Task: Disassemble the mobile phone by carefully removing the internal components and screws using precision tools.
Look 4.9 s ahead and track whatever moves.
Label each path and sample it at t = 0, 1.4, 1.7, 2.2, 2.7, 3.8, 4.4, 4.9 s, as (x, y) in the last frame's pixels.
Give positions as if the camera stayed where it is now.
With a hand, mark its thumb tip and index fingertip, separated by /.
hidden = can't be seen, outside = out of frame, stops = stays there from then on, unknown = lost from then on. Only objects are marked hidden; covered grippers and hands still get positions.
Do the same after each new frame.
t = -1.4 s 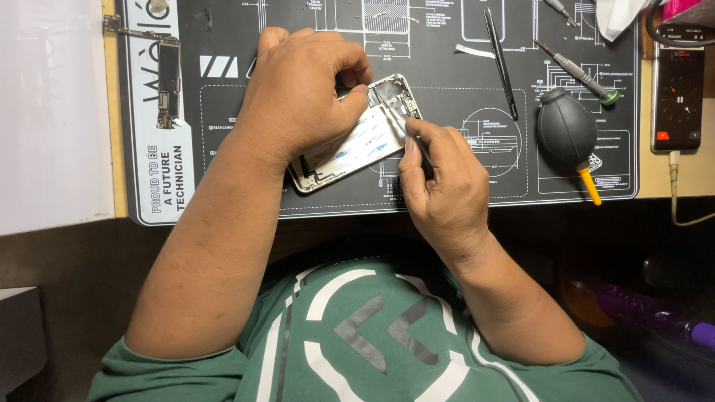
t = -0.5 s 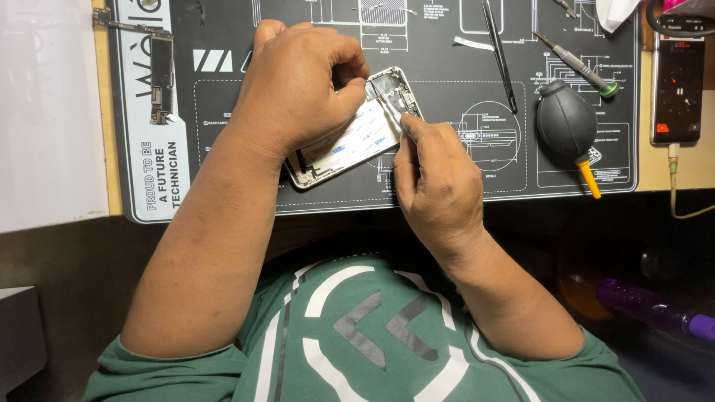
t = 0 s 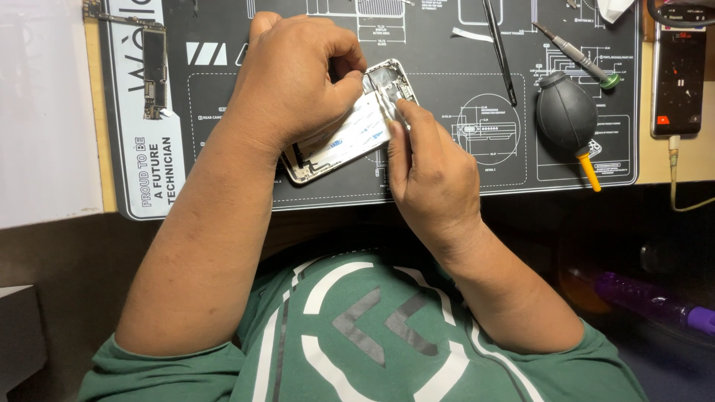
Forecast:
silver screwdriver with red cap: (402, 125) (402, 123) (403, 125) (402, 124) (401, 122) (404, 122) (413, 124) (419, 124)
right hand: (397, 126)/(401, 106) (402, 118)/(401, 121) (396, 123)/(404, 126) (392, 125)/(404, 111) (395, 119)/(402, 121) (399, 118)/(404, 119) (407, 113)/(409, 125) (404, 109)/(415, 119)

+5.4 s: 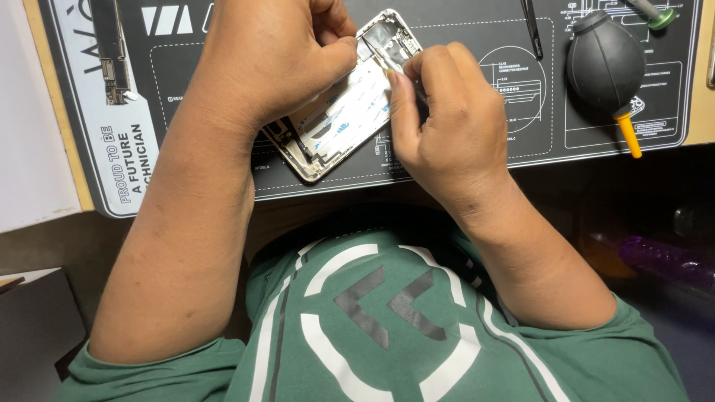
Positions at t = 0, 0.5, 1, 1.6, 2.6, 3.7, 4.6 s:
silver screwdriver with red cap: (412, 88) (411, 89) (440, 77) (433, 77) (421, 71) (421, 69) (460, 52)
left hand: (332, 47)/(340, 50) (332, 44)/(343, 45) (362, 39)/(358, 26) (355, 32)/(363, 29) (361, 33)/(366, 27) (368, 30)/(364, 24) outside
right hand: (398, 74)/(413, 87) (396, 75)/(410, 86) (423, 61)/(432, 70) (418, 64)/(427, 71) (411, 64)/(415, 59) (404, 62)/(425, 63) (452, 50)/(462, 69)

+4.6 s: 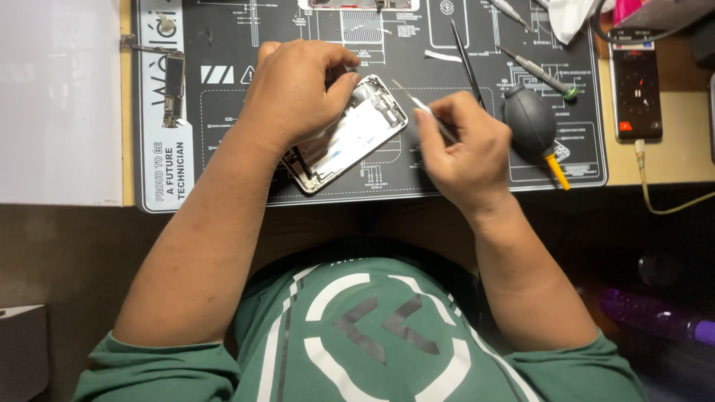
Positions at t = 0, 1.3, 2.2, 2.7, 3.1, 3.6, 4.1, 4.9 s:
open phone housing: (342, 134) (349, 134) (349, 133) (338, 125) (331, 140) (314, 155) (318, 151) (322, 154)
silver screwdriver with red cap: (429, 114) (446, 110) (440, 98) (432, 100) stops
black tweezers: (467, 67) (467, 67) (467, 67) (454, 49) (449, 47) (445, 47) (434, 43) (366, 108)
left hand: (355, 75)/(359, 66) (369, 126)/(372, 78) (343, 112)/(359, 107) (391, 150)/(329, 69) (358, 172)/(355, 75) (342, 142)/(331, 133) (345, 148)/(346, 152) (342, 151)/(351, 160)
right hand: (422, 111)/(430, 124) (441, 110)/(450, 115) (447, 116)/(446, 109) (468, 70)/(482, 73) (477, 61)/(482, 49) (472, 59)/(480, 54) (489, 63)/(471, 32) (395, 157)/(394, 145)

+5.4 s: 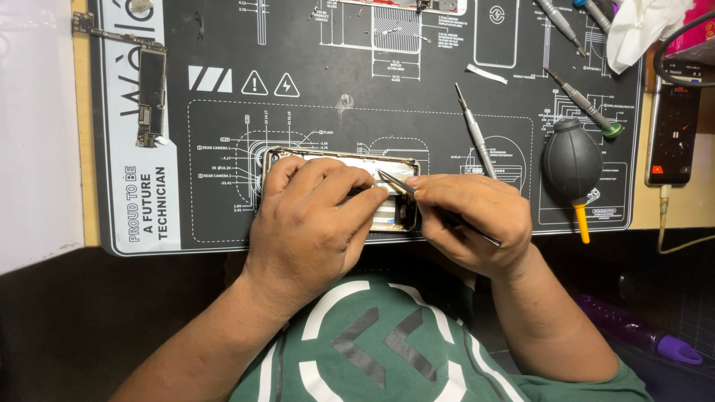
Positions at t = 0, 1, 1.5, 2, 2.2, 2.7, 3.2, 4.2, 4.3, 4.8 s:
black tweezers: (440, 208) (439, 210) (439, 209) (482, 203) (531, 194) (527, 192) (515, 196) stops
small translucent adhesive backing strip: hidden hidden (394, 172) (423, 153) (472, 133) (473, 139) (468, 147) stops
left hand: (371, 190)/(378, 198) (372, 190)/(376, 202) (371, 192)/(376, 202) (370, 193)/(374, 205) (372, 187)/(384, 189) (379, 163)/(393, 173) (387, 171)/(395, 162) (373, 172)/(383, 174) (376, 174)/(399, 170) (380, 196)/(416, 169)
right hand: (421, 202)/(417, 197) (420, 201)/(417, 198) (423, 198)/(418, 195) (465, 186)/(456, 181) (514, 176)/(519, 168) (513, 176)/(512, 170) (500, 182)/(501, 175) stops

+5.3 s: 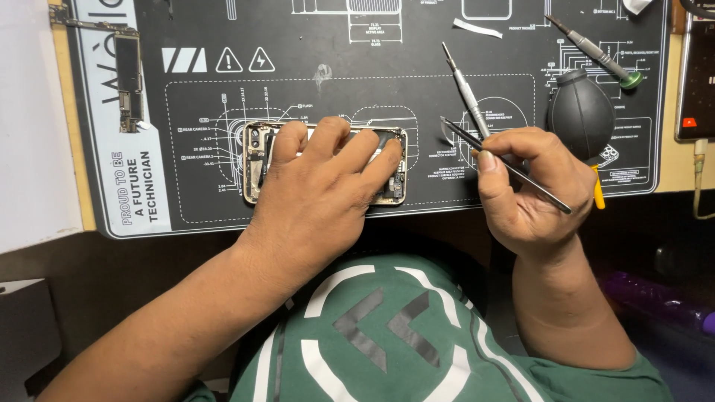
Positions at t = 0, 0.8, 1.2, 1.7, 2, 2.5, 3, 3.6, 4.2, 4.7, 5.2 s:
black tweezers: (506, 165) (497, 174) (481, 160) (478, 154) (478, 157) (495, 155) (504, 174) (457, 226) (440, 230) (426, 243) (412, 241)
small translucent adhesive backing strip: (447, 132) (439, 119) stops
left hand: (341, 164)/(385, 150) (327, 149)/(352, 168) (337, 148)/(355, 168) (344, 163)/(380, 151) (343, 158)/(374, 165) (344, 162)/(388, 135) (355, 196)/(358, 117) (352, 175)/(338, 130) (352, 177)/(339, 137) stops
right hand: (492, 154)/(491, 150) (456, 158)/(454, 148) (447, 154)/(435, 143) (441, 147)/(426, 141) (442, 147)/(428, 144) (451, 147)/(438, 144) (469, 163)/(469, 149) (427, 212)/(419, 204) (421, 205)/(409, 209) (407, 217)/(402, 212) (395, 224)/(390, 215)

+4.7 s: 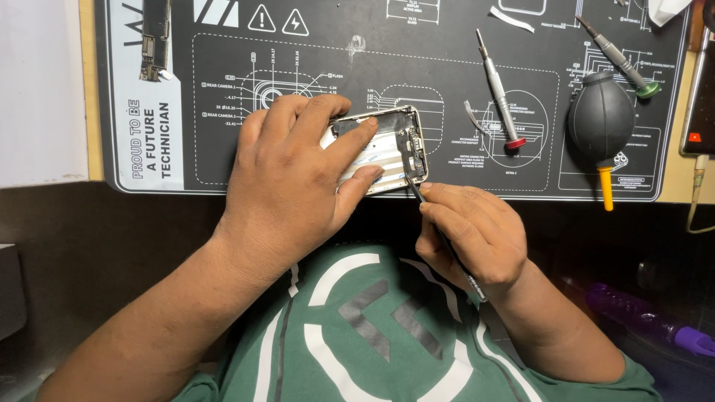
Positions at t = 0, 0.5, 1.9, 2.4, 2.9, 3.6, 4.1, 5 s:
open phone housing: (346, 155) (348, 153) (326, 156) (324, 157) (320, 156) (319, 161) (319, 159) (330, 157)
black tweezers: (448, 240) (435, 237) (408, 195) (447, 173) (410, 211) (406, 183) (396, 207) (520, 149)
left hand: (377, 167)/(367, 127) (377, 166)/(369, 126) (379, 179)/(355, 71) (374, 179)/(353, 75) (374, 171)/(351, 77) (373, 170)/(352, 76) (357, 175)/(349, 85) (395, 172)/(361, 84)
right hand: (431, 213)/(426, 207) (419, 218)/(414, 209) (406, 196)/(402, 183) (420, 170)/(419, 172) (414, 171)/(397, 167) (406, 199)/(406, 177) (403, 186)/(407, 187) (524, 149)/(505, 130)

